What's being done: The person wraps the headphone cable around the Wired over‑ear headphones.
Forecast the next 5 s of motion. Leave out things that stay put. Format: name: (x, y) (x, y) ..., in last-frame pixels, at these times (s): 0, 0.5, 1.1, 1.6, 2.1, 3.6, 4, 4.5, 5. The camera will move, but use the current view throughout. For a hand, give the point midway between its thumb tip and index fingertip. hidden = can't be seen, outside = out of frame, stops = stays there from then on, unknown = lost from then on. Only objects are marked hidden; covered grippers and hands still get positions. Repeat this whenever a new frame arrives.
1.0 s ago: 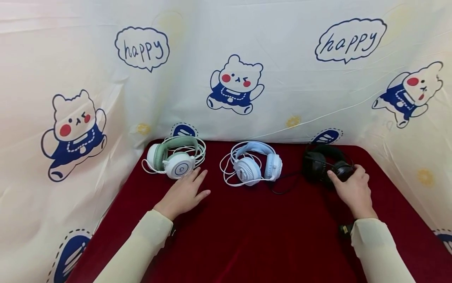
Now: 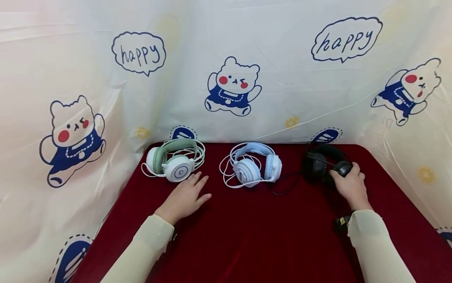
black wired over-ear headphones: (326, 163) (326, 162) (328, 162) (328, 158) (315, 156) (268, 180) (265, 188) (263, 184) (259, 188)
left hand: (201, 186) (202, 189) (203, 186) (217, 177) (228, 170) (233, 190) (231, 202) (225, 207) (220, 205)
right hand: (338, 166) (340, 163) (350, 162) (351, 157) (339, 153) (283, 162) (277, 167) (276, 171) (282, 174)

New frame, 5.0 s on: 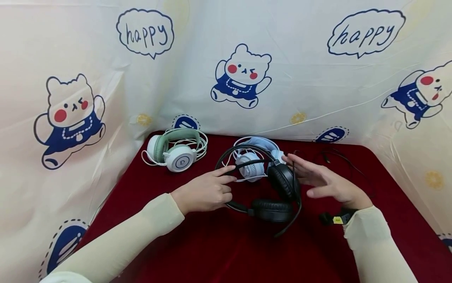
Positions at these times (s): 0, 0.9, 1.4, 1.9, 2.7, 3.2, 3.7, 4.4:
black wired over-ear headphones: (264, 186) (263, 192) (265, 194) (269, 199) (272, 197) (275, 189) (283, 175) (279, 153)
left hand: (221, 201) (223, 201) (225, 201) (226, 203) (228, 202) (231, 201) (242, 197) (245, 178)
right hand: (289, 173) (268, 177) (268, 167) (276, 168) (279, 161) (273, 153) unknown

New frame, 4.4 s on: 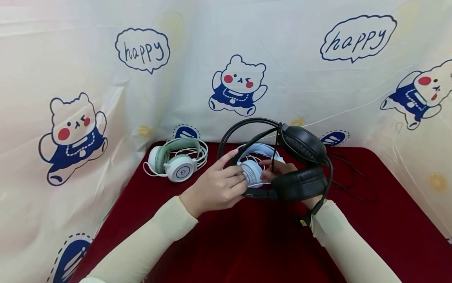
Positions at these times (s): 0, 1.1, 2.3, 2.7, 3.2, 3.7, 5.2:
black wired over-ear headphones: (275, 160) (258, 147) (251, 147) (251, 147) (244, 148) (247, 154) (257, 179)
left hand: (241, 187) (231, 174) (227, 173) (225, 172) (221, 173) (221, 178) (226, 199)
right hand: (255, 170) (245, 189) (247, 209) (248, 217) (248, 221) (262, 206) (276, 175)

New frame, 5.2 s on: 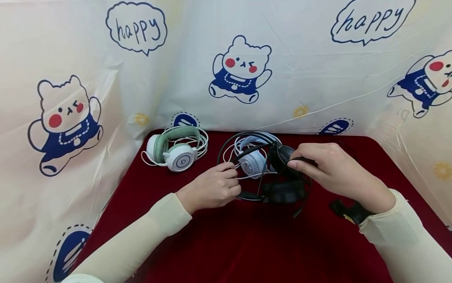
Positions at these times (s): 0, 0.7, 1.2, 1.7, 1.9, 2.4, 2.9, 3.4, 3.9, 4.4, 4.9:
black wired over-ear headphones: (263, 171) (273, 183) (277, 191) (279, 195) (279, 195) (279, 193) (281, 190) (282, 186) (281, 176) (279, 164) (273, 152)
left hand: (230, 191) (235, 206) (239, 216) (240, 215) (240, 215) (240, 213) (243, 210) (244, 207) (245, 202) (246, 192) (245, 184)
right hand: (286, 167) (284, 155) (284, 157) (286, 154) (288, 152) (291, 148) (284, 150) (280, 151) (272, 151) (267, 159) (261, 171)

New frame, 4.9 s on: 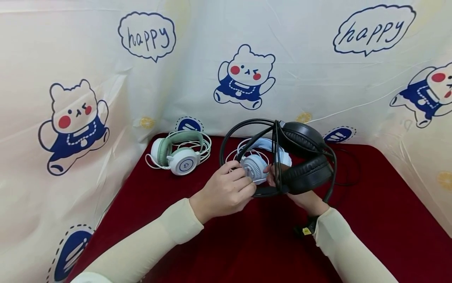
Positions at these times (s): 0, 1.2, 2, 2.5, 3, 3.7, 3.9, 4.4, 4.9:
black wired over-ear headphones: (277, 157) (269, 147) (264, 143) (260, 143) (256, 141) (257, 145) (257, 146) (259, 149) (263, 156)
left hand: (249, 189) (241, 175) (236, 168) (235, 167) (232, 165) (231, 169) (230, 170) (235, 174) (234, 180)
right hand: (264, 176) (253, 181) (251, 186) (253, 202) (258, 207) (274, 199) (278, 198) (285, 195) (293, 180)

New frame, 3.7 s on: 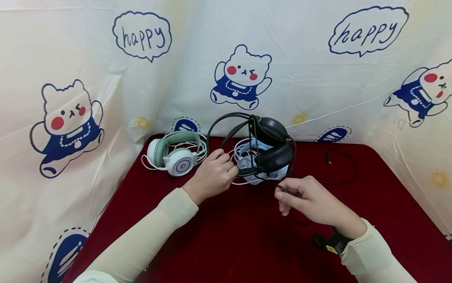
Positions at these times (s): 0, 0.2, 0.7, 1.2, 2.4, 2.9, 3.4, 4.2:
black wired over-ear headphones: (254, 145) (254, 146) (256, 149) (260, 157) (262, 183) (266, 190) (270, 199) (275, 207)
left hand: (228, 170) (228, 171) (232, 174) (232, 181) (226, 202) (227, 209) (231, 217) (234, 222)
right hand: (272, 199) (276, 198) (283, 195) (290, 181) (287, 171) (289, 161) (291, 154) (292, 153)

